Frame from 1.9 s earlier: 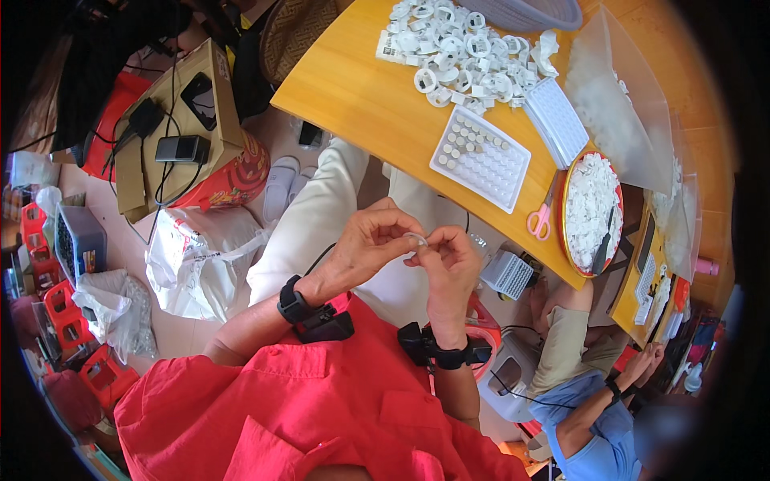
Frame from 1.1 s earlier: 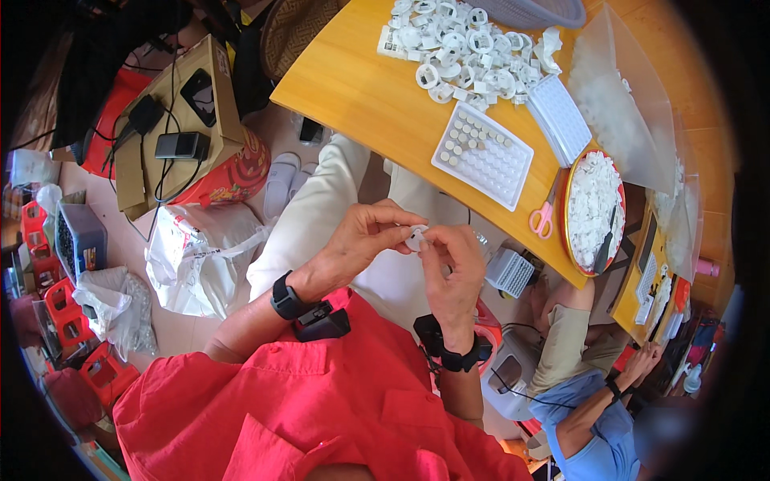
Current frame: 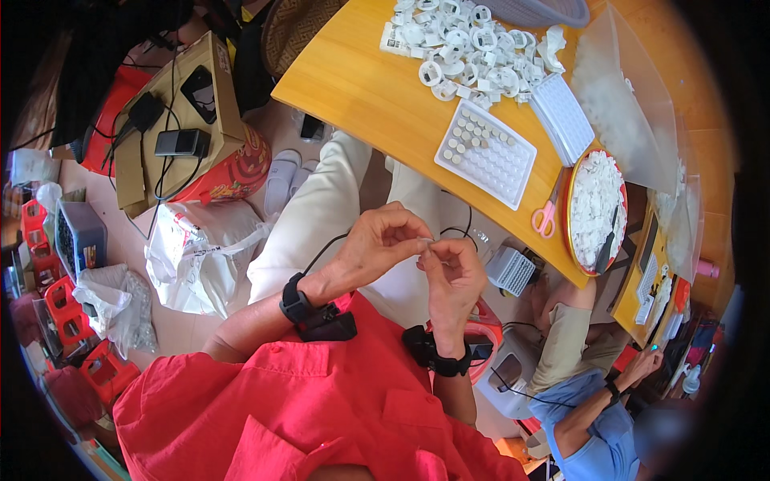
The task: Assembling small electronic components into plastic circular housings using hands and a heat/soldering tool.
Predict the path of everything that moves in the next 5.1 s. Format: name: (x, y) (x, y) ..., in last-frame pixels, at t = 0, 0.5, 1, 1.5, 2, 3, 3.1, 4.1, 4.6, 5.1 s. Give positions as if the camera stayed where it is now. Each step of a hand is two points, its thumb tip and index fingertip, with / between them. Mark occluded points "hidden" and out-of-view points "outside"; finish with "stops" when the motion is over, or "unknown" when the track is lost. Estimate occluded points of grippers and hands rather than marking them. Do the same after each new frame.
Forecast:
white round plastic housing: hidden hidden hidden hidden hidden (520, 119) (519, 119) (407, 243) (400, 232) (403, 220)
left hand: (422, 245)/(430, 240) (425, 245)/(431, 238) (428, 239)/(434, 235) (416, 228)/(429, 224) (398, 217)/(414, 215) (386, 214)/(400, 215) (385, 214)/(400, 215) (401, 237)/(416, 233) (390, 223)/(408, 222) (386, 208)/(408, 207)
right hand: (427, 251)/(433, 248) (436, 244)/(438, 241) (429, 244)/(435, 242) (456, 241)/(460, 234) (595, 132)/(599, 120) (530, 121)/(533, 115) (528, 120)/(531, 115) (520, 157)/(522, 154) (512, 144)/(515, 142) (442, 223)/(444, 215)

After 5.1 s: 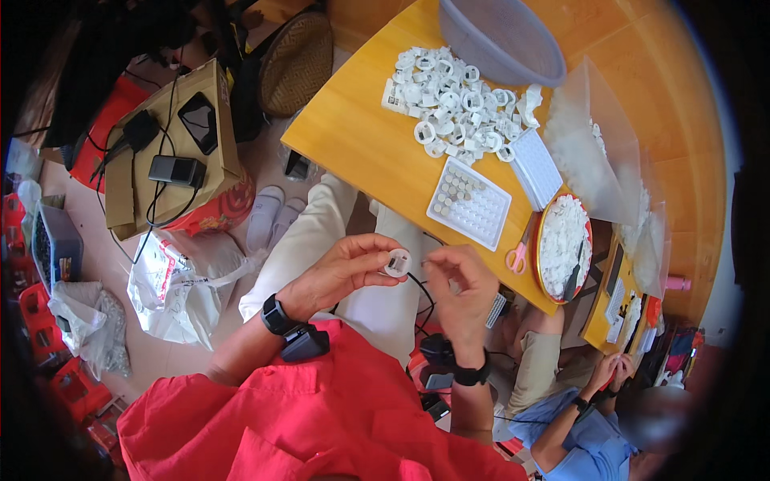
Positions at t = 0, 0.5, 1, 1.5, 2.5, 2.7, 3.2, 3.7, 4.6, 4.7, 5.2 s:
white round plastic housing: (397, 262) (403, 272) (402, 268) (398, 262) (402, 271) (402, 273) (403, 269) (409, 276) (399, 262) stops
silver button cell battery: (425, 261) (404, 271) (403, 267) hidden hidden (404, 275) hidden hidden (438, 287) stops
left hand: (384, 252)/(400, 250) (396, 271)/(407, 260) (396, 267)/(405, 260) (390, 256)/(402, 251) (398, 268)/(406, 262) (399, 269)/(406, 265) (401, 268)/(408, 263) (409, 284)/(414, 267) (393, 261)/(401, 253) stops
right hand: (432, 265)/(434, 258) (411, 278)/(414, 274) (411, 274)/(413, 266) (405, 279)/(401, 260) (411, 278)/(414, 273) (410, 282)/(417, 277) (437, 272)/(436, 266) (436, 282)/(415, 272) (443, 284)/(429, 269) (446, 284)/(433, 270) (439, 284)/(432, 275)

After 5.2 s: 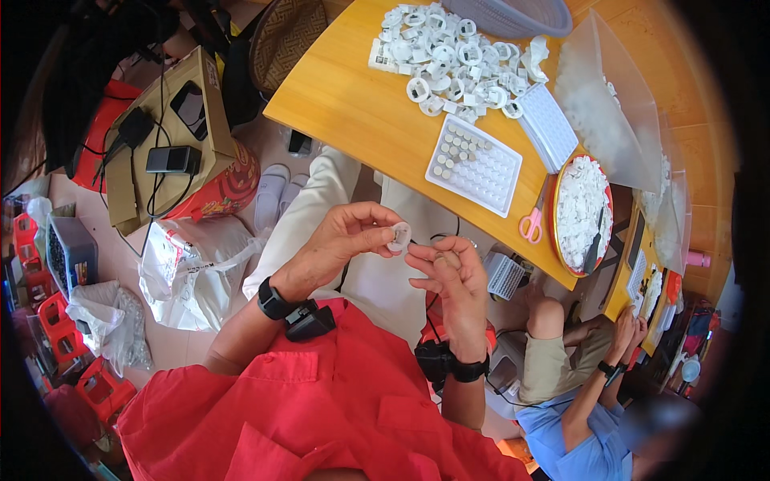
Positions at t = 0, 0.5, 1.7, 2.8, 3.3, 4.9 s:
white round plastic housing: (398, 236) (404, 241) (406, 245) (411, 261) (413, 258) (400, 238)
silver button cell battery: (439, 256) (418, 247) (420, 265) hidden (435, 255) (403, 239)
left hand: (392, 234)/(401, 225) (395, 237)/(406, 229) (396, 240)/(411, 235) (406, 267)/(416, 258) (405, 249)/(419, 250) (392, 231)/(403, 227)
right hand: (443, 256)/(437, 245) (422, 253)/(426, 244) (420, 275)/(425, 292) (415, 262)/(424, 261) (440, 251)/(447, 238) (411, 245)/(417, 241)

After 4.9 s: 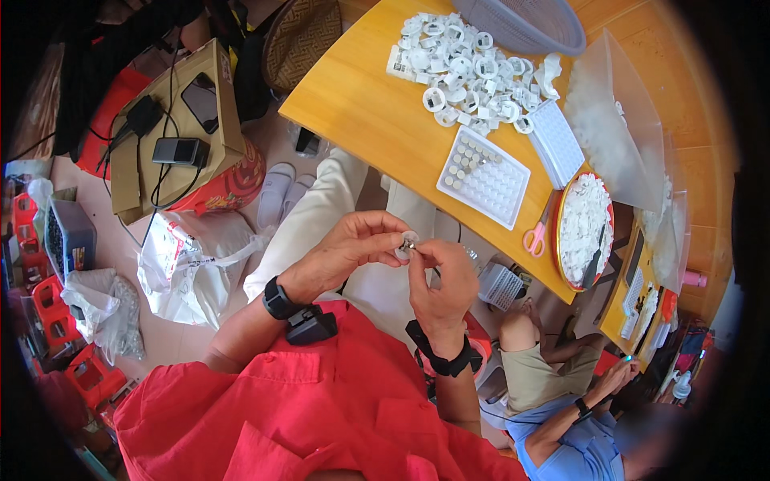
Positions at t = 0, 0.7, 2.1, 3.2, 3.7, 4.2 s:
left hand: (399, 237)/(411, 234) (402, 242)/(409, 237) (395, 236)/(406, 234) (404, 251)/(413, 245) (398, 242)/(414, 238) (403, 254)/(411, 248)
right hand: (417, 252)/(424, 248) (413, 248)/(412, 244) (407, 249)/(411, 243) (409, 257)/(418, 246) (415, 262)/(428, 248) (409, 266)/(418, 250)

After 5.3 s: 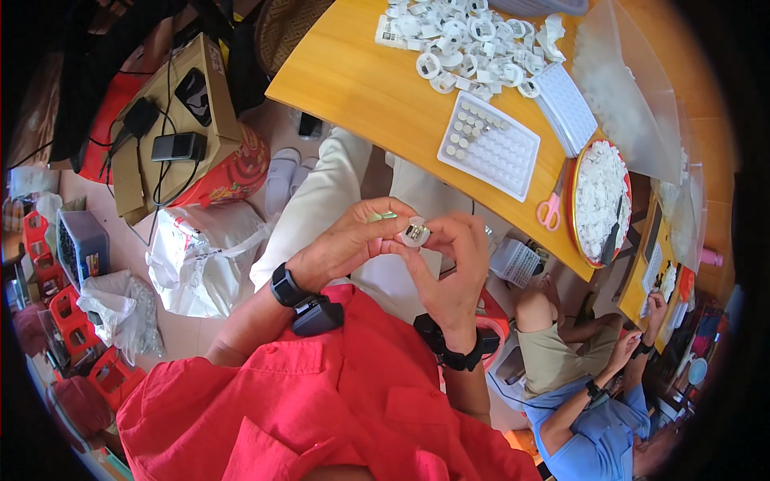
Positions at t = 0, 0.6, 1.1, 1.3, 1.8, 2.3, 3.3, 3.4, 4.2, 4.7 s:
white round plastic housing: (414, 232) (415, 243) (406, 225) (405, 242) (372, 452) outside (303, 461) (300, 462) (317, 449) (349, 395)
left hand: (404, 220)/(415, 220) (408, 232)/(417, 228) (382, 211)/(411, 202) (372, 233)/(417, 213) (312, 463)/(400, 427) outside (222, 460)/(337, 455) (221, 462)/(336, 457) (256, 453)/(367, 443) (298, 390)/(390, 380)
right hand: (413, 245)/(432, 228) (403, 250)/(419, 244) (403, 253)/(415, 236) (397, 249)/(403, 237) (391, 247)/(395, 235) (388, 249)/(390, 237) (383, 260)/(385, 249) (381, 262)/(384, 251) (372, 304)/(370, 291) (400, 301)/(398, 291)

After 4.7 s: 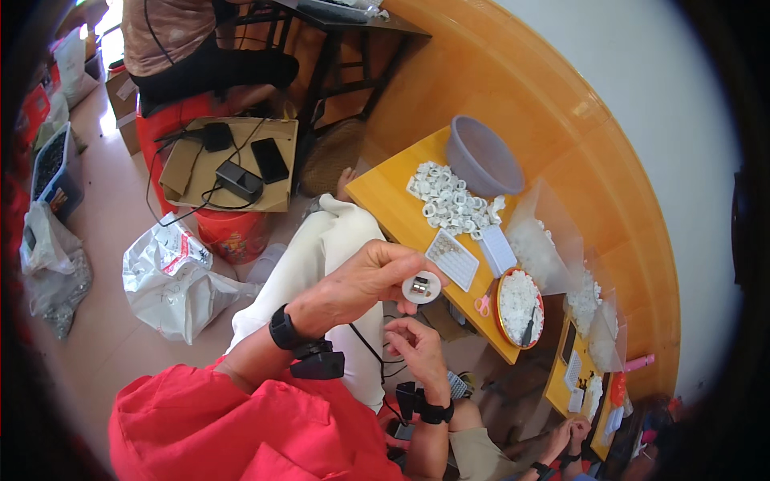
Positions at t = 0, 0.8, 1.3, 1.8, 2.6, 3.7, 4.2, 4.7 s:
white round plastic housing: (421, 286) (426, 275) (403, 240) (414, 235) (409, 243) (393, 279) (395, 280) (398, 284)
black-handled knife: (529, 327) (529, 327) (529, 327) (532, 334) (495, 304) (413, 315) (404, 318) (404, 312)
left hand: (420, 253)/(437, 285) (421, 246)/(438, 272) (396, 209)/(412, 236) (408, 214)/(422, 235) (409, 220)/(422, 243) (406, 255)/(401, 290) (407, 256)/(400, 291) (410, 267)/(399, 295)
right hand: (389, 334)/(387, 329) (394, 345)/(394, 342) (534, 340)/(538, 339) (527, 345)/(536, 341) (494, 318)/(494, 303) (415, 326)/(420, 307) (409, 330)/(415, 312) (406, 331)/(414, 310)

